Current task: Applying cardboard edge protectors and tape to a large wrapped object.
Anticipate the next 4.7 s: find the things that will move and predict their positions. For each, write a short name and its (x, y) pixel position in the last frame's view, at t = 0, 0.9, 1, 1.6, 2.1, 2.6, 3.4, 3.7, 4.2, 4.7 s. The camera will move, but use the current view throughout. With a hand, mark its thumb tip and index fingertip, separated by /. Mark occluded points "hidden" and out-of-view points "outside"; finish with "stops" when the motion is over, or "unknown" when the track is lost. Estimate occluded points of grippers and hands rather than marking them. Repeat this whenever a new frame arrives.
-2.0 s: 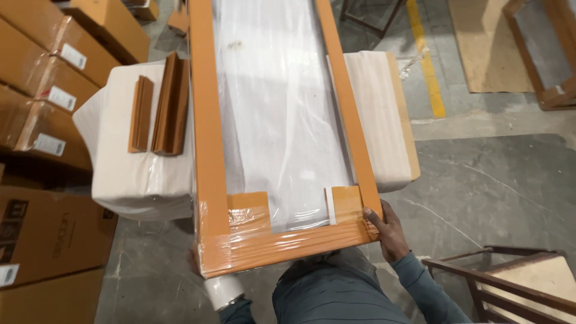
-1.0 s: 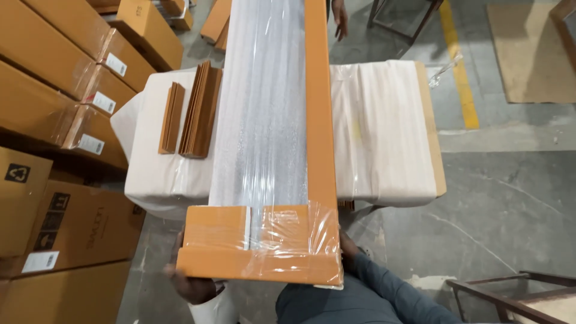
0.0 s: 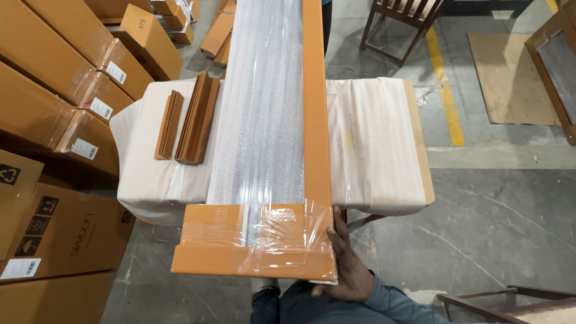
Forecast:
large foam-wrapped panel: (267, 135) (292, 137) (289, 140) (314, 147) (300, 156) (286, 153) (286, 141) (288, 142) stops
roll of clear tape: (265, 284) (228, 299) (227, 301) (238, 304) (218, 297) (190, 283) (197, 204) (197, 202) (197, 195) (180, 192)
left hand: outside/(201, 309) (180, 264)/(197, 235) (179, 263)/(197, 240) (209, 248)/(221, 230) (212, 239)/(218, 223) (201, 223)/(219, 213) (214, 175)/(192, 163) (210, 173)/(195, 163) (205, 168)/(197, 162) (192, 159)/(194, 159)
right hand: (314, 298)/(327, 227) (408, 236)/(386, 224) (387, 242)/(372, 236) (376, 248)/(364, 248) (401, 240)/(421, 206) (302, 218)/(319, 195) (289, 206)/(303, 195) (289, 204)/(303, 194) (292, 206)/(304, 196) (294, 205)/(307, 197)

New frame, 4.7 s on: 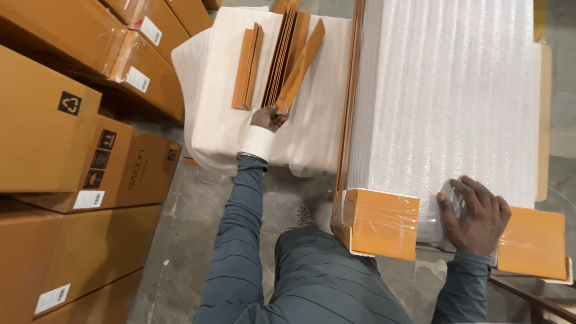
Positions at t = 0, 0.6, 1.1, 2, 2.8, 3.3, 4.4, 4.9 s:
large foam-wrapped panel: (445, 121) (448, 120) (453, 94) (452, 96) (447, 109) (456, 119) (466, 119) (457, 135)
short cardboard edge protector: (301, 68) (303, 82) (302, 90) (332, 76) (459, 75) stops
long cardboard edge protector: hidden hidden hidden hidden hidden (557, 151) (458, 113) (394, 139)
roll of clear tape: (257, 143) (269, 158) (278, 164) (293, 177) (324, 203) (315, 228) (339, 282) (334, 273)
left hand: (274, 107)/(276, 106) (285, 119)/(295, 110) (284, 117)/(305, 112) (328, 134)/(318, 112) (396, 177)/(392, 156) (379, 191)/(375, 172) (365, 221)/(357, 212) (334, 218)/(349, 206)
right hand: (439, 196)/(454, 189) (443, 195)/(458, 188) (445, 197)/(460, 185) (445, 199)/(459, 187) (449, 200)/(461, 191) (400, 255)/(407, 242) (445, 232)/(480, 201) (372, 227)/(396, 193)

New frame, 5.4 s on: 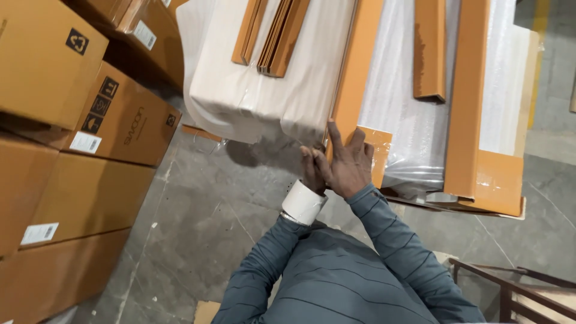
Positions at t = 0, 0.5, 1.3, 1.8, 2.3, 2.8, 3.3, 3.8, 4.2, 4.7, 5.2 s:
large foam-wrapped panel: (423, 95) (438, 60) (443, 58) (439, 61) (458, 77) stops
long cardboard edge protector: (356, 76) (369, 33) (370, 38) (373, 42) (392, 51) stops
long cardboard edge protector: (468, 97) (468, 97) (468, 97) (497, 62) (536, 64) (550, 88) (565, 101) (565, 102) outside outside (556, 112)
roll of clear tape: (302, 202) (302, 198) (290, 196) (293, 200) (390, 250) (440, 204) (455, 206) (465, 193) (477, 196) (487, 200) (471, 200)
left hand: (301, 149)/(325, 149) (294, 147)/(327, 138) (342, 153)/(331, 127) (344, 153)/(334, 127) (453, 192)/(439, 164) (520, 177)/(519, 130) (518, 169)/(545, 133) (530, 161)/(551, 120) (549, 163)/(568, 124) (553, 162)/(571, 127) (536, 160)/(558, 132)
right hand: (318, 154)/(334, 120) (317, 148)/(328, 120) (414, 148)/(440, 125) (466, 151)/(503, 122) (496, 139)/(524, 114) (525, 204)/(534, 173) (499, 209)/(527, 186) (500, 209)/(526, 186) (496, 210)/(524, 191) (498, 209)/(518, 197) (495, 207)/(516, 201)

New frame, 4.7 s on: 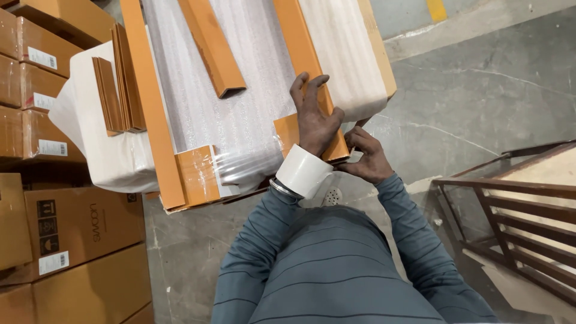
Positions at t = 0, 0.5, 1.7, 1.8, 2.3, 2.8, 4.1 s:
short cardboard edge protector: (212, 43) (212, 43) (212, 43) (212, 43) (217, 54) (263, 128) (261, 222)
long cardboard edge protector: (151, 103) (151, 103) (151, 103) (151, 103) (151, 103) (151, 103) (150, 125)
long cardboard edge protector: (308, 74) (306, 74) (305, 59) stops
roll of clear tape: (303, 172) (304, 173) (287, 146) (260, 131) (234, 175) (262, 263) (166, 188)
left hand: (336, 111)/(326, 78) (336, 111)/(333, 82) (328, 94)/(326, 67) (271, 85)/(275, 46) (247, 109)/(246, 95) (316, 208)/(306, 189) (186, 138)/(167, 132)
right hand: (332, 168)/(343, 149) (332, 167)/(344, 153) (346, 166)/(358, 134) (349, 166)/(360, 134) (357, 149)/(363, 130) (301, 159)/(300, 116) (268, 228)/(256, 197)

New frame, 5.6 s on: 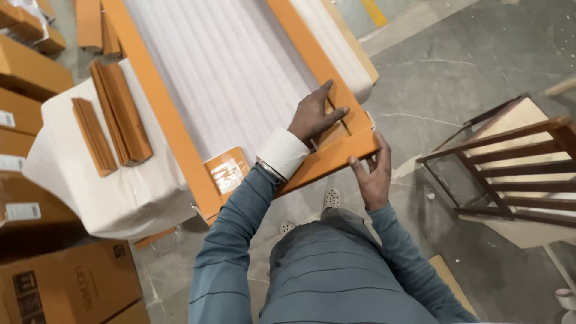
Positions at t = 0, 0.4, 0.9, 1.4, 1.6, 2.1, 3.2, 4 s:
large foam-wrapped panel: (239, 81) (239, 81) (239, 81) (211, 50) (213, 49) (227, 57) (229, 66) (241, 69)
short cardboard edge protector: (311, 169) (304, 174) (301, 170) (288, 173) (292, 177) (296, 177) (302, 177) (302, 177)
long cardboard edge protector: (160, 106) (160, 106) (160, 106) (150, 81) (152, 83) (159, 103) (156, 109) (168, 107)
long cardboard edge protector: (317, 61) (309, 62) (316, 57) (289, 24) (289, 18) (296, 31) (301, 35) (301, 35)
roll of clear tape: (283, 153) (279, 157) (247, 210) (248, 247) (250, 244) (234, 261) (254, 267) (253, 265)
left hand: (346, 110)/(330, 81) (335, 103)/(322, 79) (301, 150)/(286, 122) (211, 209)/(190, 214) (197, 218)/(200, 205) (214, 218)/(195, 200) (196, 223)/(187, 209) (198, 215)/(189, 204)
right hand: (351, 157)/(375, 133) (342, 161)/(366, 132) (357, 133)/(367, 116) (355, 118)/(363, 123) (359, 117)/(365, 121) (370, 132)/(358, 99) (431, 78)/(418, 55) (372, 116)/(375, 130)

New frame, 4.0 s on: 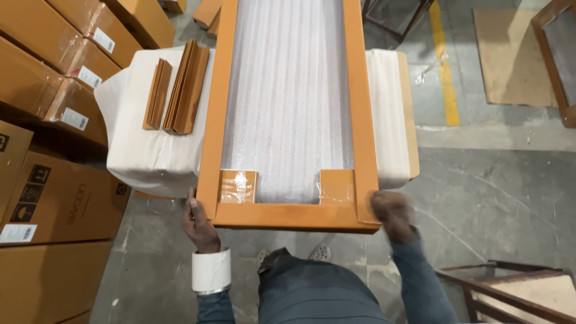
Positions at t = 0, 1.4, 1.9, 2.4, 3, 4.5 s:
large foam-wrapped panel: (290, 108) (295, 109) (287, 121) stops
long cardboard edge protector: (218, 108) (221, 110) (213, 129) stops
roll of clear tape: (211, 271) (208, 275) (266, 270) (350, 191) (339, 188) (312, 209)
left hand: (193, 201)/(192, 188) (199, 202)/(191, 187) (269, 175)/(269, 154) (381, 186)/(395, 170) (303, 190)/(314, 178) (285, 199)/(275, 181)
right hand: (381, 203)/(380, 216) (366, 221)/(366, 191) (296, 282)/(287, 237) (340, 219)/(370, 191) (342, 216)/(365, 177) (325, 232)/(332, 190)

